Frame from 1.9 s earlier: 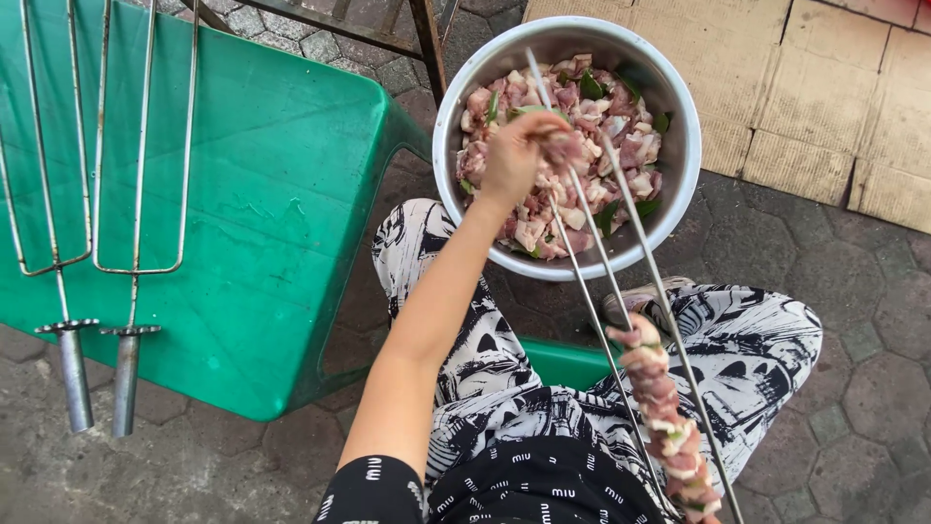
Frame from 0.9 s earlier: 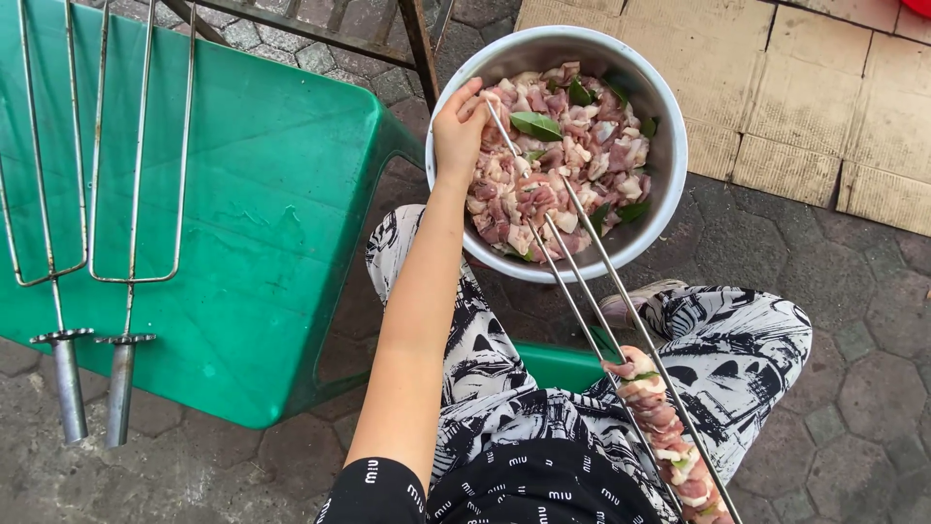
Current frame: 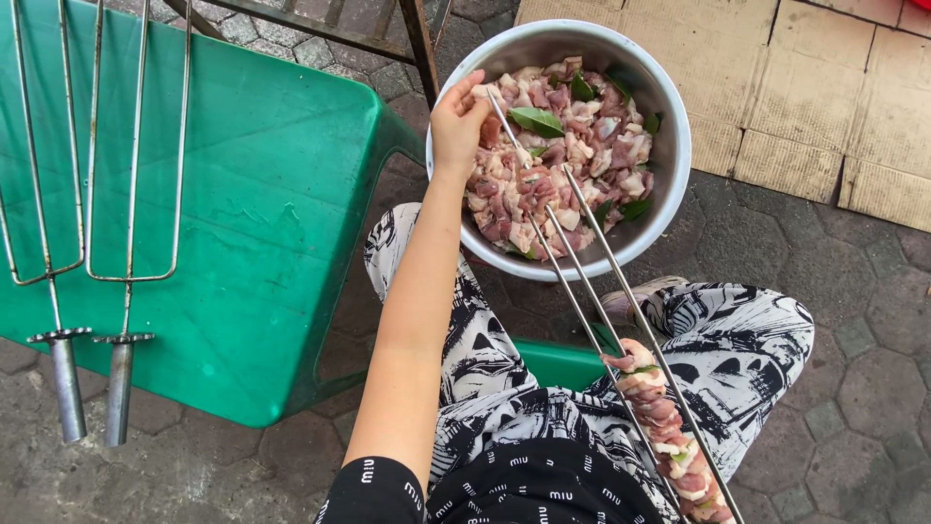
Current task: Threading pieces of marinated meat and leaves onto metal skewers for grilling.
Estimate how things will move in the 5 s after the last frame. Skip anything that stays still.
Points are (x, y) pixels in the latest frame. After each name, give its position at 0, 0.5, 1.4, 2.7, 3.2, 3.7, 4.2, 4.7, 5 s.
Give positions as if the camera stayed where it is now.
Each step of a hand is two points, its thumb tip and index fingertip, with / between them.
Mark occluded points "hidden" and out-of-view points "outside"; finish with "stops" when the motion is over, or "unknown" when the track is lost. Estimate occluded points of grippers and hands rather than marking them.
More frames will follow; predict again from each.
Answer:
three-pronged metal skewer with meat: (627, 354) (621, 336) (625, 356) (629, 361) (627, 358) (631, 344) (627, 347) (623, 335) (612, 307)
pale fatty meat piece: (483, 93) (509, 112) hidden hidden hidden hidden hidden hidden hidden
left hand: (485, 98)/(483, 75) (511, 106)/(519, 93) (477, 93)/(489, 74) (482, 88)/(488, 77) (492, 98)/(505, 89) (475, 107)/(519, 137) (474, 86)/(486, 78) (500, 89)/(511, 85) (495, 83)/(523, 88)
right hand: (613, 351)/(632, 362) (615, 343)/(626, 351) (612, 353)/(629, 365) (619, 360)/(633, 368) (615, 351)/(632, 363) (618, 340)/(636, 351) (615, 344)/(632, 355) (605, 333)/(622, 347) (602, 288)/(608, 299)

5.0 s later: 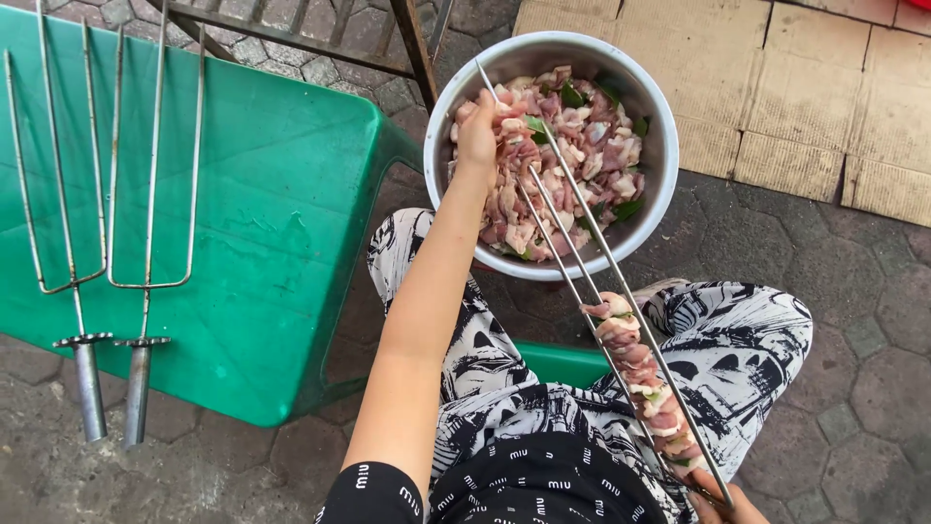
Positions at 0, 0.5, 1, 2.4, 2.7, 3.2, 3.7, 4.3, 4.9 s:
three-pronged metal skewer with meat: (608, 309) (596, 263) (604, 297) (594, 274) (606, 280) (619, 265) (613, 303) (603, 338) (614, 336)
left hand: (484, 98)/(511, 102) (563, 189)/(587, 190) (546, 192)/(585, 208) (556, 191)/(567, 187) (602, 214)/(591, 203) (572, 214)/(572, 195) (516, 138)/(513, 137) (491, 107)/(491, 99) (515, 134)/(507, 133)
right hand: (598, 291)/(603, 300) (647, 416)/(648, 397) (653, 434)/(645, 421) (637, 405)/(632, 400) (642, 407)/(638, 404) (661, 397)/(649, 403) (678, 468)/(674, 466) (579, 314)/(583, 303) (577, 333)/(575, 314)

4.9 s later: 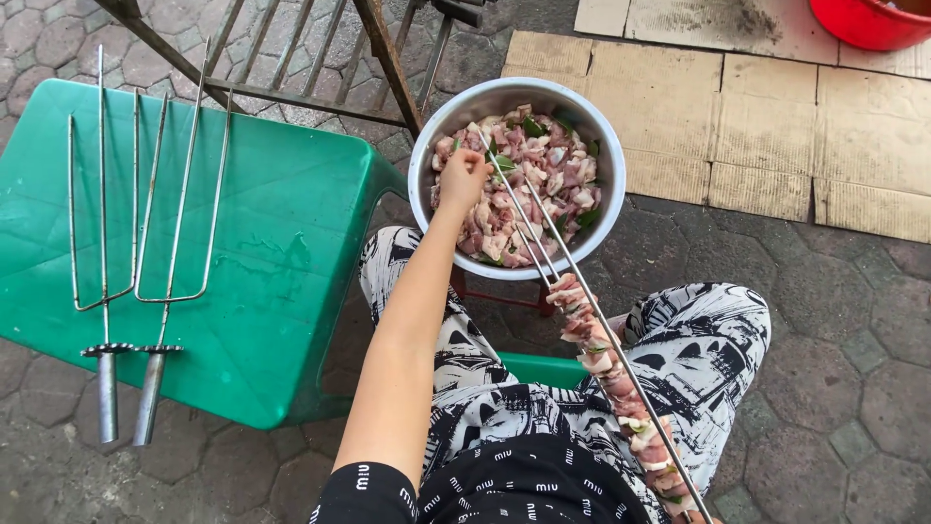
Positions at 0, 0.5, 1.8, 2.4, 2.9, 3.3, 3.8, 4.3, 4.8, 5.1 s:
green leaf: (498, 163) (474, 144) (486, 167) (503, 156) (482, 167) (494, 158) (488, 177) (483, 168) (533, 174) (526, 191)
pink and white meat piece: hidden hidden hidden (477, 166) (458, 138) (479, 150) (480, 154) (474, 146) (529, 162) (520, 179)
left hand: (486, 160)/(479, 161) (454, 135)/(458, 137) (473, 138)/(471, 134) (487, 169)/(482, 168) (461, 136)/(465, 133) (484, 147)/(482, 148) (468, 140)/(476, 139) (465, 127)/(475, 125) (502, 169)/(505, 154) (491, 172)/(493, 168)
right hand: (559, 342)/(555, 324) (551, 332)/(545, 313) (560, 338)/(559, 314) (564, 327)/(560, 296) (570, 353)/(562, 330) (574, 348)/(563, 333) (564, 363)/(557, 337) (569, 360)/(564, 331) (575, 342)/(566, 305) (570, 334)/(568, 299)

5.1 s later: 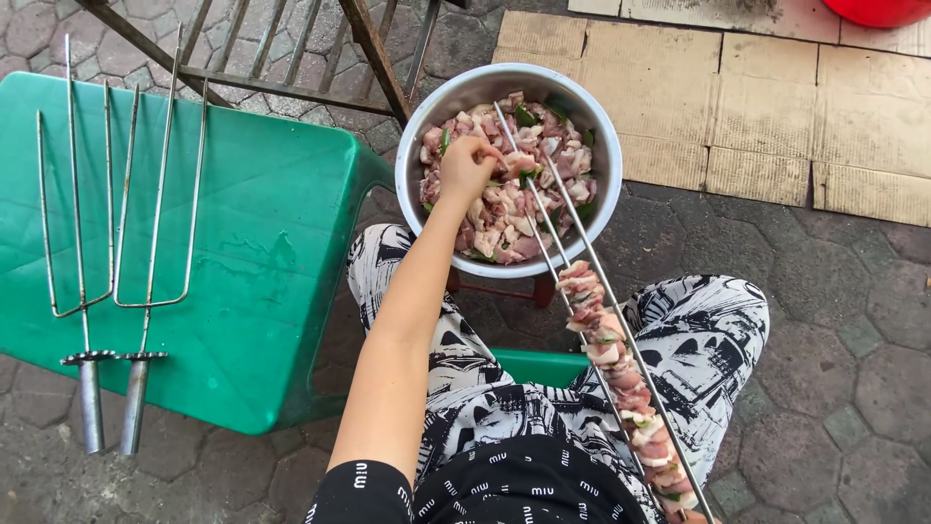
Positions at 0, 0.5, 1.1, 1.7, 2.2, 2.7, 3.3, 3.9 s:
three-pronged metal skewer with meat: (604, 335) (587, 347) (598, 333) (583, 347) (601, 320) (599, 324) (587, 346) (585, 345)
green leaf: (527, 178) (499, 196) (511, 177) (494, 193) (518, 170) (517, 176) (499, 199) (498, 198)
pink and white meat piece: (521, 163) (493, 181) (505, 163) (488, 180) (521, 157) (519, 163) (496, 188) (494, 186)
pink meat piece: (490, 156) (457, 119) (490, 140) (459, 124) (512, 144) hidden hidden hidden
pink meat piece: hidden hidden hidden hidden hidden (488, 186) (454, 118) (461, 114)
left hand: (491, 156)/(492, 152) (460, 119)/(466, 116) (492, 170)/(495, 157) (450, 127)/(454, 110) (498, 147)/(509, 131) (494, 187)/(486, 188) (454, 127)/(459, 112) (460, 114)/(472, 108)
right hand: (573, 323)/(571, 287) (573, 348)/(566, 320) (573, 344)/(564, 325) (576, 344)/(557, 310) (554, 314)/(549, 281) (558, 296)/(557, 276) (562, 351)/(557, 329) (557, 322)/(549, 300)

